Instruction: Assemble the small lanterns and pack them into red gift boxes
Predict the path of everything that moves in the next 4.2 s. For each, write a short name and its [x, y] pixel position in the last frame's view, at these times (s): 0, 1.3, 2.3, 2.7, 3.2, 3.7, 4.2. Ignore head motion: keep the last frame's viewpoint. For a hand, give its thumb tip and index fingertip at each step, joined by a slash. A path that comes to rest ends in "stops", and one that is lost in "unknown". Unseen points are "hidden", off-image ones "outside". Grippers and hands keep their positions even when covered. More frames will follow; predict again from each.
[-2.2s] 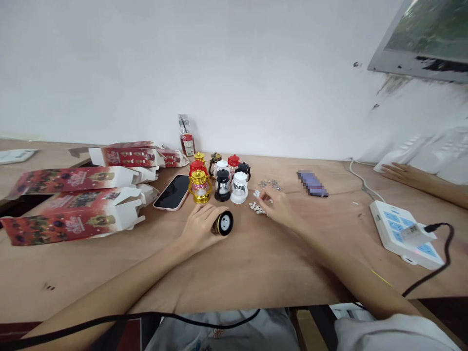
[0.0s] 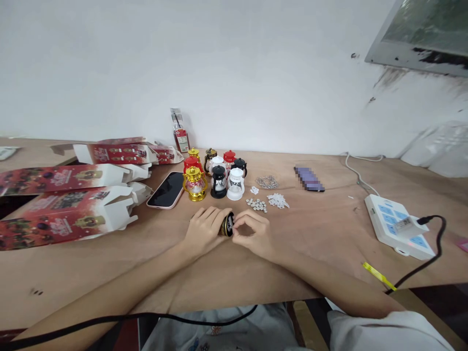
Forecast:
bronze mini lantern: [227, 224] [225, 229] [227, 224] [228, 225] [219, 231] [202, 253] [199, 250]
left hand: [230, 227]/[231, 212] [232, 230]/[232, 215] [236, 228]/[229, 210] [233, 226]/[231, 211] [225, 242]/[225, 223] [214, 273]/[221, 242] [212, 243]/[235, 233]
right hand: [237, 228]/[235, 232] [232, 226]/[231, 227] [236, 224]/[233, 227] [237, 224]/[235, 230] [232, 237]/[225, 232] [225, 260]/[217, 248] [222, 254]/[219, 240]

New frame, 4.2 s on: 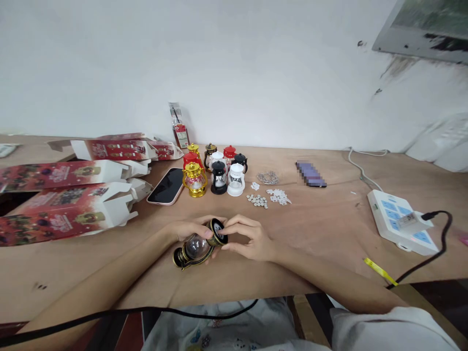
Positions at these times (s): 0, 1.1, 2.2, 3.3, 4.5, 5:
bronze mini lantern: [199, 246] [196, 246] [196, 249] [211, 227] [199, 226] [200, 225]
left hand: [212, 239]/[235, 228] [207, 241]/[233, 224] [209, 247]/[223, 235] [225, 200]/[228, 230] [206, 196]/[226, 213] [198, 204]/[226, 215]
right hand: [222, 249]/[219, 236] [220, 251]/[214, 239] [216, 246]/[218, 243] [237, 208]/[234, 211] [273, 182]/[266, 183] [268, 186]/[259, 182]

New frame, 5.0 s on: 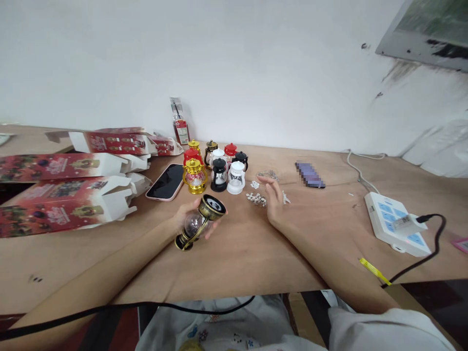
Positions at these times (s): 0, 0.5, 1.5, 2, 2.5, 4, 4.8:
bronze mini lantern: [199, 221] [204, 239] [221, 200] [195, 190] [196, 189] [200, 189] [200, 187]
right hand: [268, 185]/[259, 181] [224, 258]/[222, 248] [229, 211]/[232, 212] [224, 226]/[221, 217] [225, 230]/[221, 221] [235, 215]/[233, 209] [244, 184]/[244, 186]

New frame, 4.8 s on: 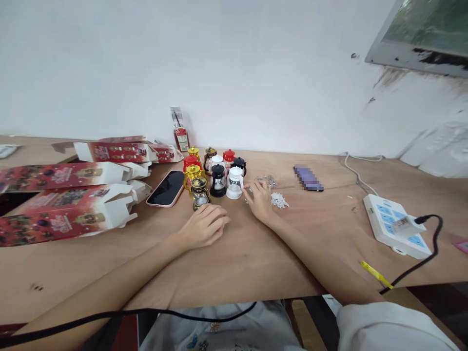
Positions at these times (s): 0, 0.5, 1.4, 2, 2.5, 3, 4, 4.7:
white mini lantern: [235, 183] [227, 227] [223, 222] [223, 220] [234, 216] [235, 215] [230, 217] [232, 218]
left hand: [222, 223]/[229, 221] [217, 217]/[227, 210] [227, 229]/[228, 209] [225, 225]/[229, 210] [230, 222]/[236, 207] [233, 219]/[236, 206] [231, 222]/[233, 206] [231, 223]/[235, 207]
right hand: [244, 189]/[244, 190] [237, 210]/[239, 220] [248, 205]/[246, 204] [255, 201]/[250, 203] [257, 204]/[257, 204] [245, 220]/[232, 223] [253, 205]/[250, 203] [250, 207]/[249, 200]

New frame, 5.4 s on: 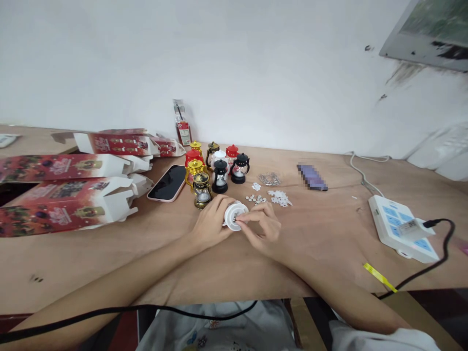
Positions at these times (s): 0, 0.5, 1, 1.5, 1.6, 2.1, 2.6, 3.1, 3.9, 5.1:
right hand: [242, 219]/[239, 220] [261, 205]/[254, 201] [258, 205]/[252, 203] [244, 219]/[242, 218] [243, 219]/[240, 218] [241, 217]/[246, 208] [256, 198]/[255, 196] [267, 192]/[259, 185] [274, 196]/[269, 192] [250, 219]/[246, 223]

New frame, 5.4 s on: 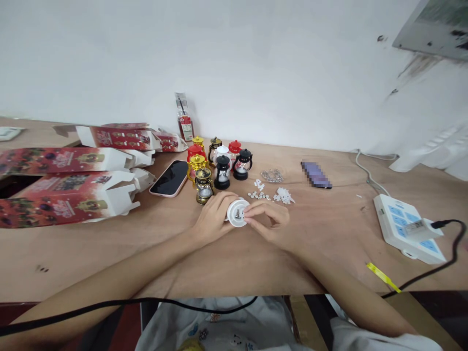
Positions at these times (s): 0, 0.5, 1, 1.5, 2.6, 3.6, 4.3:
right hand: [248, 218]/[245, 218] [249, 214]/[245, 213] [247, 213]/[247, 213] [246, 213]/[249, 212] [242, 216]/[244, 207] [271, 188]/[266, 188] [243, 230]/[247, 217]

